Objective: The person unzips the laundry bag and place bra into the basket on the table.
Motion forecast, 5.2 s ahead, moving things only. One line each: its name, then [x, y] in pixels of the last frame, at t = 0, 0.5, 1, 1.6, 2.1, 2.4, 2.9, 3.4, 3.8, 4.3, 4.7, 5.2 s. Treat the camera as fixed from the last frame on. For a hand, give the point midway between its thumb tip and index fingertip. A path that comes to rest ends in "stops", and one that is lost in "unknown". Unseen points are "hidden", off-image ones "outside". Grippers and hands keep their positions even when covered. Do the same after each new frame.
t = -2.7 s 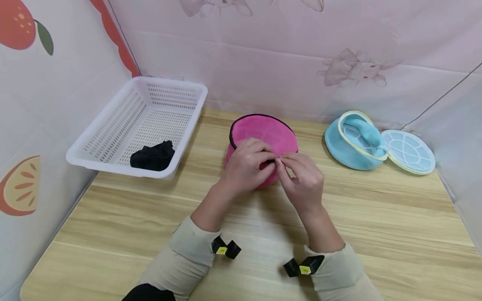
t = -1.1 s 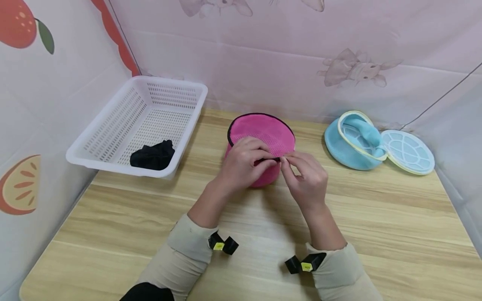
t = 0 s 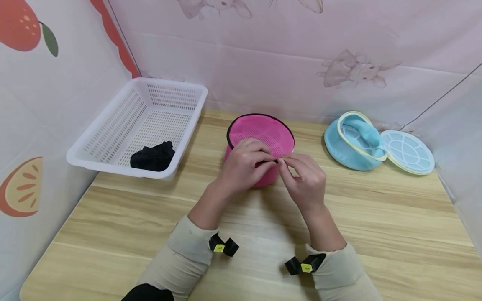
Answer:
left hand: [272, 162] [272, 161] [272, 161] [272, 160] [272, 161] [272, 161] [261, 158] [262, 159] [264, 160] [262, 148] [254, 135] [256, 140]
right hand: [277, 159] [277, 159] [278, 158] [278, 159] [276, 160] [280, 158] [292, 154] [282, 155] [279, 158] [285, 153] [292, 151] [299, 149]

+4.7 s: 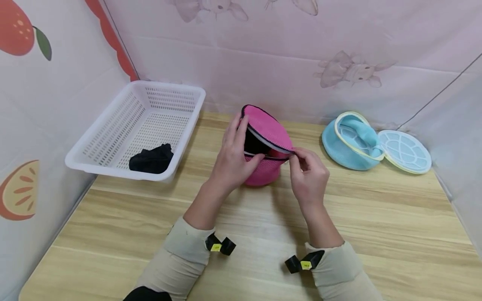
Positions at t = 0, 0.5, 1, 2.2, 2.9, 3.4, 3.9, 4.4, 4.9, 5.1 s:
pink mesh laundry bag: [264, 148] [263, 153] [263, 154] [260, 156] [258, 156] [258, 155] stops
black bra: [255, 145] [255, 145] [255, 145] [260, 139] [260, 137] [264, 133] [263, 123] [252, 111] stops
left hand: [251, 136] [253, 140] [256, 144] [255, 142] [254, 143] [255, 130] [254, 116] [243, 102] [240, 95] [240, 93]
right hand: [289, 151] [297, 149] [305, 151] [291, 155] [286, 157] [287, 158] [296, 156] stops

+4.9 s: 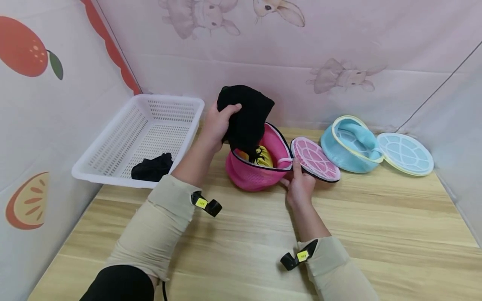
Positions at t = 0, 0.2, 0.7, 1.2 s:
black bra: [245, 116] [245, 115] [243, 106] [229, 101]
left hand: [236, 103] [235, 101] [235, 88] [219, 83]

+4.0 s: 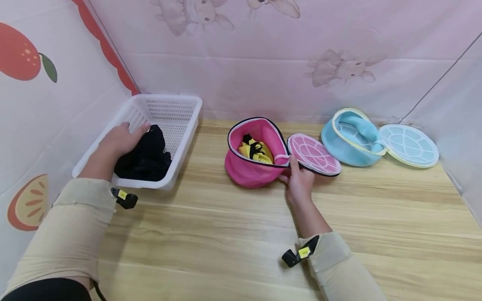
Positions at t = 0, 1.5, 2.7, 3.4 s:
yellow bra with black straps: [255, 150] [263, 154] [268, 152] [245, 109]
left hand: [134, 124] [261, 151] [262, 158] [241, 121]

